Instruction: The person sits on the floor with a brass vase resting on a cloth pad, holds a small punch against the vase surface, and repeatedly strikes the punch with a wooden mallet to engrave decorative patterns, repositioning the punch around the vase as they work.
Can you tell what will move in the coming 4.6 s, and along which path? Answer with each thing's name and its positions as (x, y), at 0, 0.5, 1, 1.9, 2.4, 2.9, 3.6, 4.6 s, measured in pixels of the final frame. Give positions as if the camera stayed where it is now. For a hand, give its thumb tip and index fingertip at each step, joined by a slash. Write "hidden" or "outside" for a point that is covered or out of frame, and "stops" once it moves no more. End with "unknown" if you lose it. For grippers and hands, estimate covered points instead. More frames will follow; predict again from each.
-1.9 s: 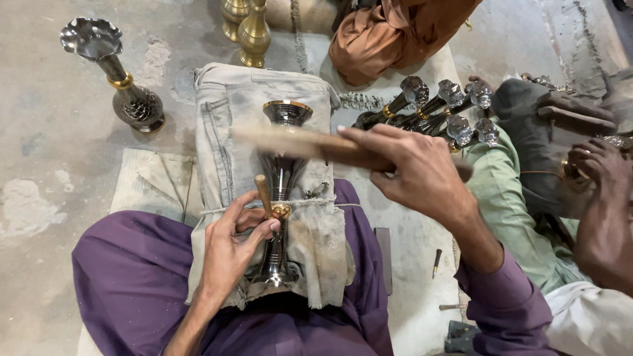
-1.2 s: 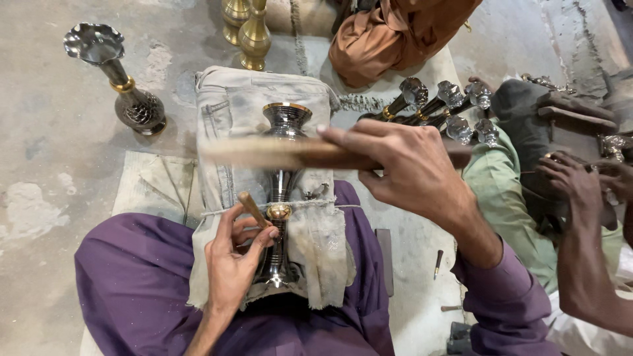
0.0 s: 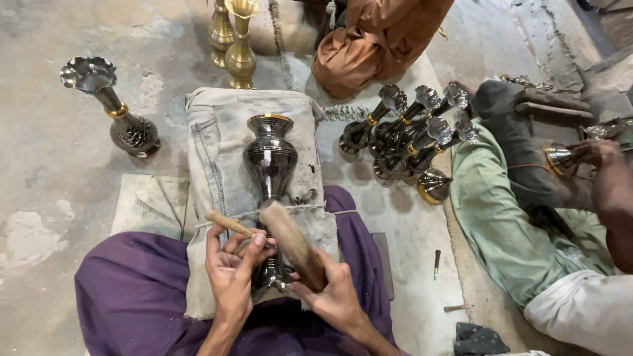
flat wooden mallet stick: (295, 247) (366, 214) (333, 156) (318, 162) (322, 167) (315, 156) (327, 170) (342, 190)
small engraving punch: (233, 225) (255, 214) (272, 214) (255, 213) (245, 224) (262, 222) (267, 220) (275, 216)
left hand: (257, 241)/(235, 223) (263, 238)/(253, 208) (273, 239)/(269, 205) (264, 236)/(250, 209) (260, 241)/(239, 218) (270, 243)/(258, 217) (272, 245)/(259, 214) (274, 239)/(267, 207)
right hand: (290, 284)/(299, 257) (314, 250)/(324, 236) (353, 200)/(355, 158) (361, 181)/(319, 149) (358, 180)/(310, 149) (363, 182)/(330, 142) (362, 200)/(340, 169) (371, 215)/(353, 173)

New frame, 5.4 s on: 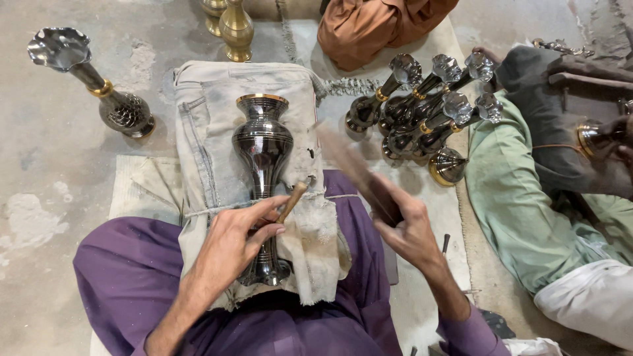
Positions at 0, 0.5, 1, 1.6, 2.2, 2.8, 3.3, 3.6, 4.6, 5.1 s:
flat wooden mallet stick: (361, 179) (370, 172) (349, 180) (354, 197) (339, 166) (343, 175) (337, 163) (336, 151) (352, 180) (357, 182)
small engraving punch: (290, 206) (290, 211) (281, 206) (262, 204) (267, 201) (270, 202) (268, 201) (269, 201) (272, 204) (273, 205)
left hand: (283, 229)/(286, 196) (282, 232)/(285, 198) (277, 234)/(275, 199) (267, 227)/(260, 194) (271, 223)/(261, 188) (272, 226)/(265, 192) stops
right hand: (374, 216)/(367, 171) (383, 216)/(377, 170) (382, 214)/(360, 170) (379, 211)/(358, 175) (332, 227)/(335, 203) (372, 195)/(347, 155) (372, 194)/(344, 142) (376, 195)/(346, 141) (381, 199)/(350, 151) (386, 200)/(354, 152)

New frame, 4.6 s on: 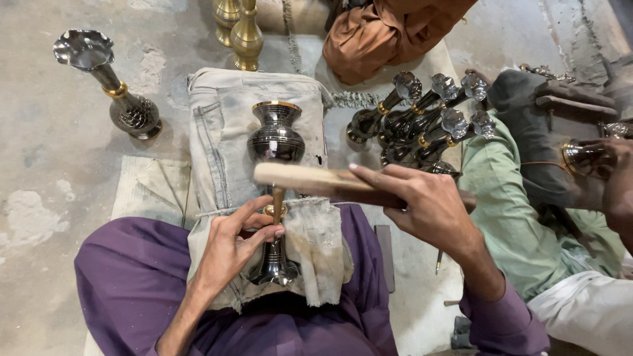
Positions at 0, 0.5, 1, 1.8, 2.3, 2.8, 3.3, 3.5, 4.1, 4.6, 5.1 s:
flat wooden mallet stick: (356, 187) (361, 189) (362, 188) (356, 172) (354, 181) (356, 176) (358, 174) (361, 182) (352, 167) (350, 158) (356, 161)
right hand: (384, 206)/(356, 159) (388, 207)/(360, 160) (389, 203)/(364, 158) (391, 207)/(369, 155) (383, 200)/(356, 159) (384, 198)/(354, 153) (388, 199)/(360, 151) (384, 198)/(353, 158) (388, 192)/(355, 144) (393, 194)/(365, 143) (398, 198)/(373, 154)

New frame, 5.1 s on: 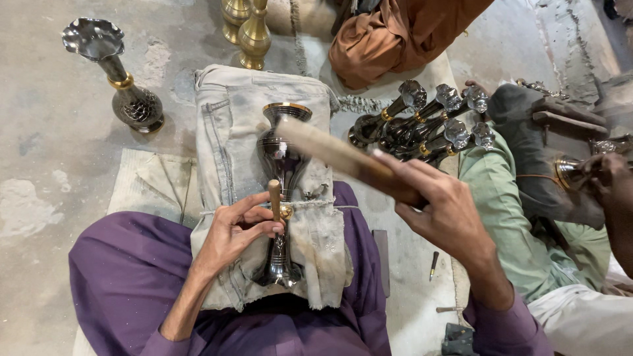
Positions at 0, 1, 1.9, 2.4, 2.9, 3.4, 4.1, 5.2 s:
flat wooden mallet stick: (361, 166) (373, 190) (364, 178) (354, 162) (365, 177) (368, 179) (373, 180) (376, 185)
right hand: (400, 204)/(379, 160) (400, 206)/(374, 162) (387, 199)/(360, 156) (394, 195)/(365, 145) (396, 201)/(369, 153) (384, 196)/(356, 154) (394, 196)/(363, 150) (397, 200)/(370, 155)

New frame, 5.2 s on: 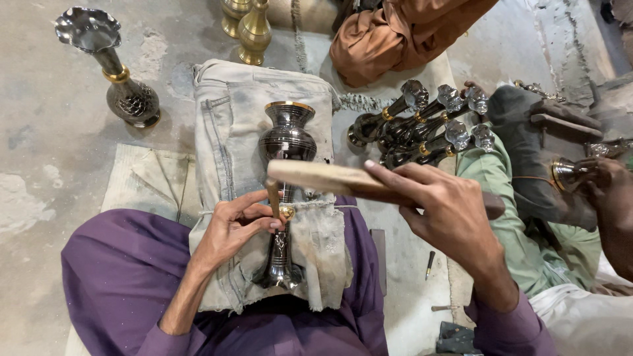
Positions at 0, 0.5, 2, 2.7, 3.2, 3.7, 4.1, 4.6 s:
flat wooden mallet stick: (378, 186) (377, 185) (360, 173) (369, 186) (364, 157) (364, 162) (362, 175) (367, 179)

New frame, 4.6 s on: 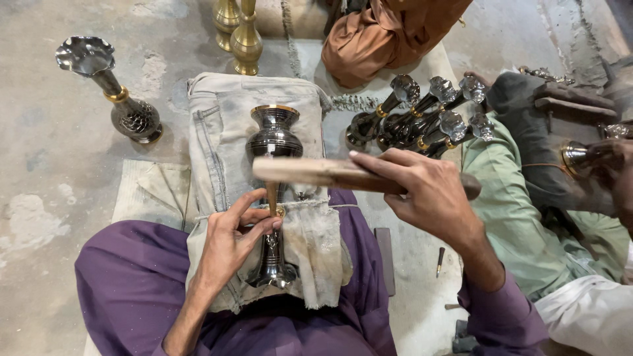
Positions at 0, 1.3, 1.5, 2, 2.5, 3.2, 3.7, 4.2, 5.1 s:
flat wooden mallet stick: (360, 176) (359, 160) (360, 166) (360, 162) (366, 183) (364, 189) (370, 199) (340, 177) (358, 188)
right hand: (389, 192)/(357, 144) (398, 200)/(372, 150) (398, 201)/(371, 148) (397, 199)/(370, 152) (397, 202)/(366, 153) (392, 208)/(370, 165) (323, 236)/(323, 214) (367, 204)/(354, 160) (386, 206)/(364, 170)

